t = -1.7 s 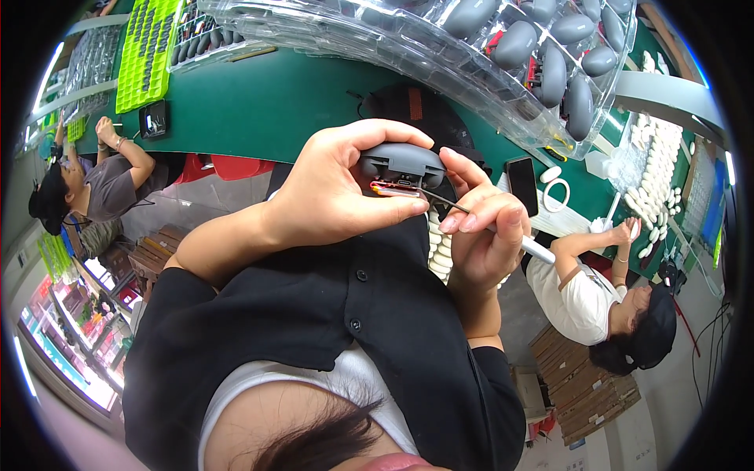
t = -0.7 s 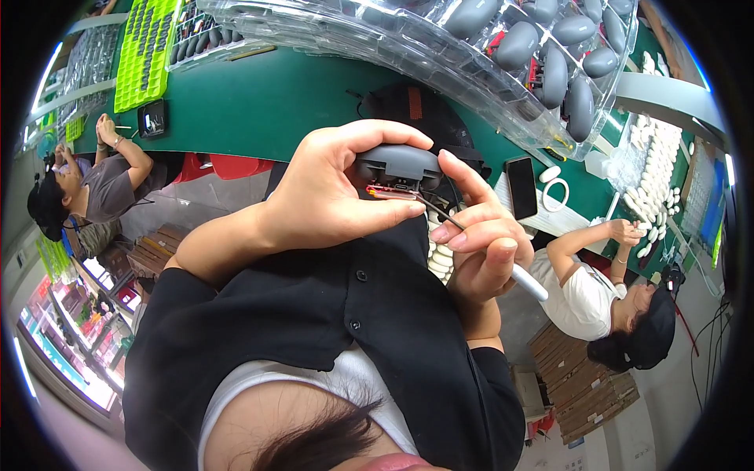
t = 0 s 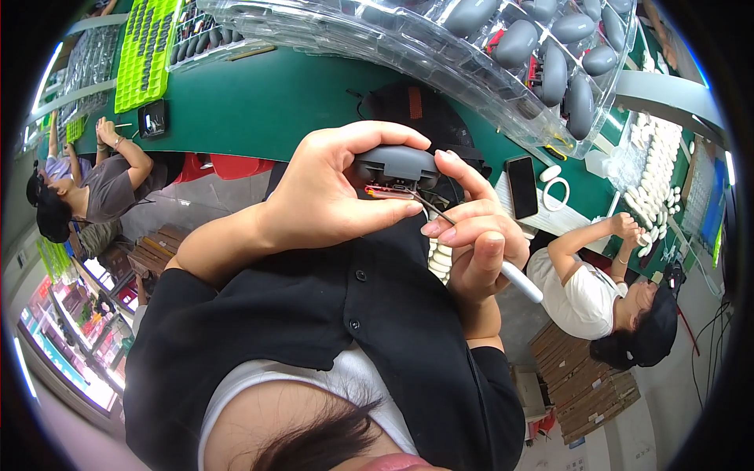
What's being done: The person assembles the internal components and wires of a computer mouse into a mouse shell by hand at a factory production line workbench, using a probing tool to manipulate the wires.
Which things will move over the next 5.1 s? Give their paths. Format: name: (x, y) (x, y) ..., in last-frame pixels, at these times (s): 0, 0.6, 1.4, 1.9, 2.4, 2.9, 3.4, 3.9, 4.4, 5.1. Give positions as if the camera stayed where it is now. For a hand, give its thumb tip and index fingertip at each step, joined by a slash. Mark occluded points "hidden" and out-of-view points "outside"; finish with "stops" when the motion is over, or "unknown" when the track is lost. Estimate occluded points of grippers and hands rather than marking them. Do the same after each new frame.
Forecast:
gray mouse shell with circuit board: (395, 171) (397, 176) (402, 174) (405, 187) (403, 184) (403, 184) (404, 181) (410, 181) (414, 189) (415, 185)
white-handled metal probe tool: (489, 254) (494, 247) (506, 230) (505, 235) (508, 234) (505, 239) (509, 232) (508, 232) (506, 224) (499, 219)
left hand: (408, 210)/(422, 146) (407, 213)/(425, 150) (406, 208)/(430, 151) (406, 207)/(437, 165) (406, 213)/(435, 163) (404, 211)/(435, 161) (408, 210)/(437, 160) (411, 208)/(440, 156) (415, 215)/(446, 166) (419, 218)/(449, 166)
right hand: (496, 234)/(441, 233) (517, 237)/(450, 235) (525, 207)/(463, 228) (510, 207)/(453, 231) (525, 207)/(468, 236) (517, 215)/(458, 234) (528, 206)/(472, 234) (528, 207)/(467, 234) (521, 198)/(473, 235) (517, 190)/(476, 232)

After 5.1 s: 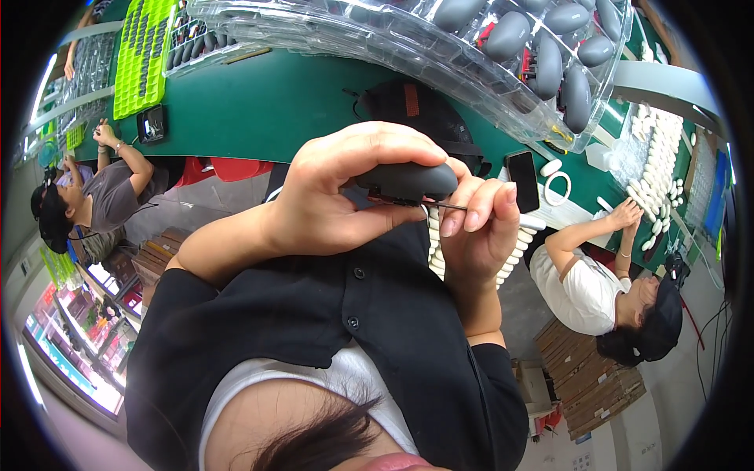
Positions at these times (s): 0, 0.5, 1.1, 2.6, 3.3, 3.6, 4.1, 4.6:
gray mouse shell with circuit board: (405, 184) (406, 185) (407, 187) (400, 166) (397, 174) (400, 180) stops
white-handled metal probe tool: (495, 215) (498, 220) (487, 200) (486, 196) (507, 225) (508, 229) (509, 218) (505, 228)
right hand: (513, 186)/(471, 229) (510, 186)/(466, 226) (492, 166)/(475, 220) (500, 161)/(472, 203) (526, 201)/(470, 229) (511, 196)/(455, 227) (500, 187)/(456, 229) (478, 189)/(445, 225)

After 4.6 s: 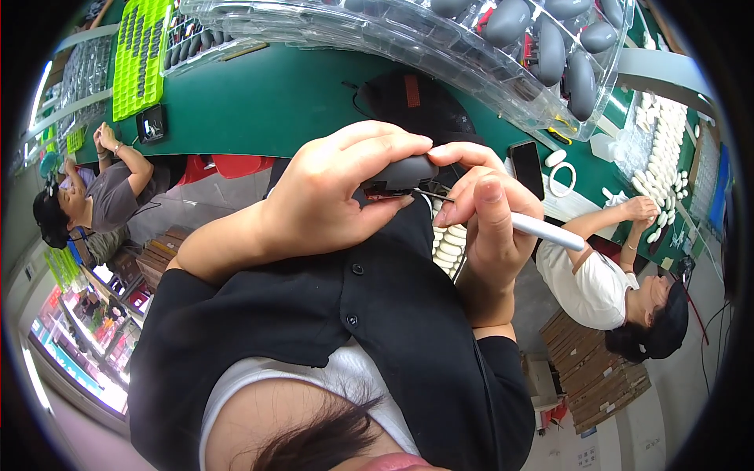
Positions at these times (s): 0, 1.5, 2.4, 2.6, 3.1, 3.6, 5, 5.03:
gray mouse shell with circuit board: (398, 175) (401, 167) (400, 168) (399, 165) (397, 162) (390, 164) (389, 149) (389, 149)
white-handled metal probe tool: (511, 220) (514, 181) (511, 199) (513, 201) (511, 204) (504, 199) (485, 249) (485, 249)
left hand: (393, 195)/(424, 144) (400, 198)/(433, 126) (405, 200)/(426, 126) (408, 201)/(424, 123) (407, 196)/(419, 120) (399, 196)/(413, 124) (392, 164)/(410, 99) (392, 163)/(409, 100)
right hand: (483, 179)/(449, 217) (520, 147)/(476, 196) (517, 172)/(460, 210) (527, 176)/(473, 212) (518, 176)/(464, 211) (518, 179)/(455, 205) (461, 239)/(436, 222) (462, 240)/(436, 222)

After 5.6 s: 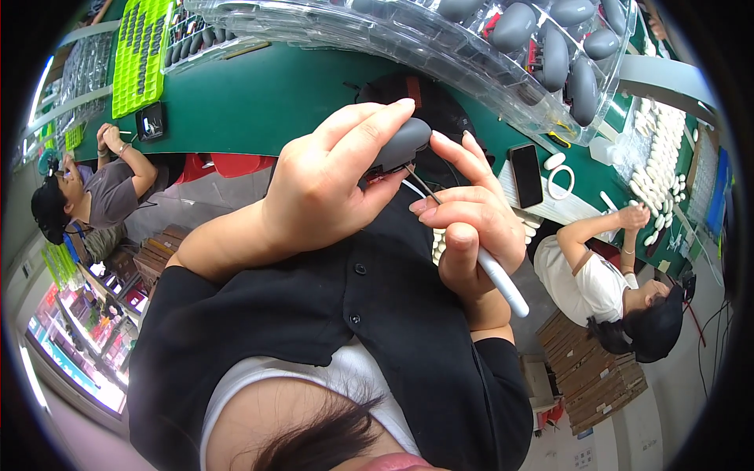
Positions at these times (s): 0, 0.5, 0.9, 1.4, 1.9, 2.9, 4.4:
gray mouse shell with circuit board: (395, 148) (397, 145) (397, 146) (396, 151) (395, 157) (389, 158) (401, 34)
white-handled metal probe tool: (477, 250) (479, 242) (485, 237) (523, 229) (509, 232) (504, 234) (552, 221)
left hand: (392, 160)/(414, 103) (397, 160)/(416, 100) (396, 161)/(415, 100) (409, 195)/(423, 123) (407, 198)/(423, 121) (399, 194)/(415, 119) (421, 69)/outside
right hand: (432, 233)/(427, 214) (426, 210)/(427, 207) (442, 194)/(435, 205) (538, 213)/(483, 213) (505, 204)/(460, 221) (494, 206)/(448, 219) (559, 198)/(517, 196)

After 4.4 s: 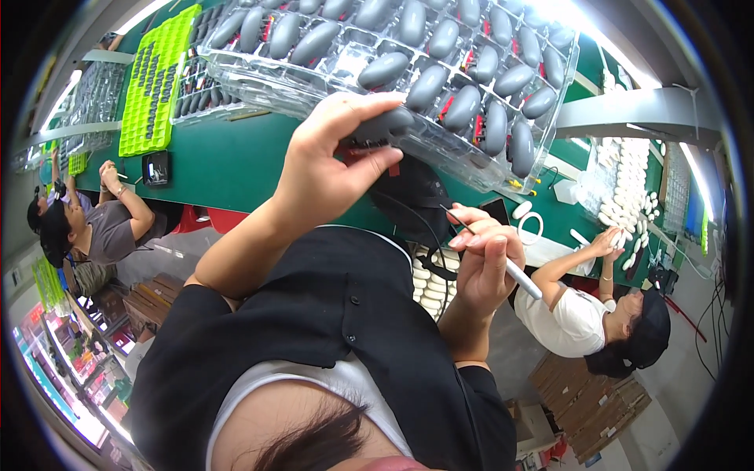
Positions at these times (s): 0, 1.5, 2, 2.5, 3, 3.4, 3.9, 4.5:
gray mouse shell with circuit board: (378, 127) (351, 55) stops
gray mouse shell with circuit board: (315, 44) (355, 182) (360, 206) (369, 222) (372, 224) (376, 227) (378, 227) (365, 215)
white-handled metal probe tool: (498, 256) (481, 250) (473, 256) (460, 257) (458, 253) (455, 248) (448, 238) (446, 241)
left hand: (392, 152)/(395, 101) (345, 158)/(373, 152) (377, 244)/(387, 181) (373, 244)/(393, 200) (374, 246)/(395, 205) (378, 252)/(401, 207) (382, 253)/(405, 211) (377, 246)/(388, 193)
right hand: (501, 237)/(469, 241) (481, 231)/(451, 240) (482, 240)/(446, 251) (473, 234)/(429, 259) (462, 229)/(423, 260) (465, 223)/(432, 259) (457, 212)/(438, 259) (478, 223)/(438, 255)

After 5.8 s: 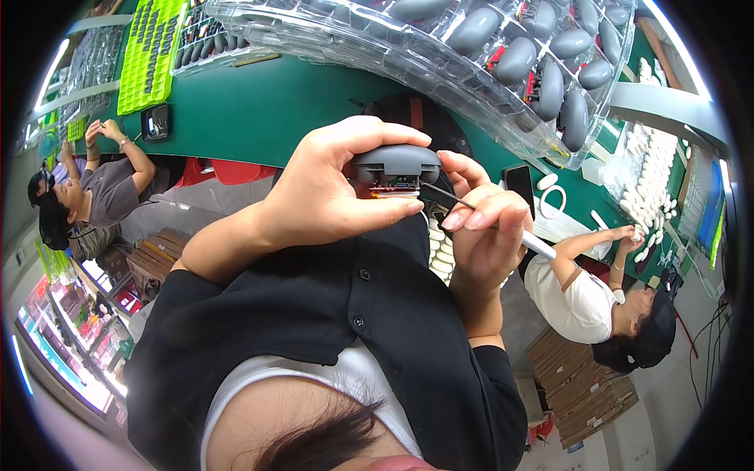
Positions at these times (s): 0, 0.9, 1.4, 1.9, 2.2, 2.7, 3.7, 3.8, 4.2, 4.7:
gray mouse shell with circuit board: (396, 170) outside outside outside hidden hidden hidden hidden hidden hidden
gray mouse shell with circuit board: hidden outside outside (398, 156) (405, 172) (407, 187) (410, 194) (410, 196) (415, 201) (403, 184)
white-handled metal probe tool: (500, 225) (515, 222) (512, 225) (512, 222) (507, 232) (503, 238) (491, 227) (491, 224) (486, 217) (486, 221)
left hand: (408, 208)/(423, 149) outside outside (407, 187)/(426, 129) (414, 217)/(436, 149) (405, 216)/(436, 166) (411, 222)/(437, 175) (413, 224)/(439, 178) (416, 232)/(445, 183) (406, 217)/(429, 156)
right hand: (525, 208)/(463, 224) (529, 202)/(488, 216) (524, 199)/(484, 218) (534, 206)/(481, 216) (533, 213)/(472, 228) (523, 214)/(460, 233) (511, 203)/(463, 238) (509, 199)/(464, 238) (501, 183)/(472, 240) (509, 193)/(463, 235)

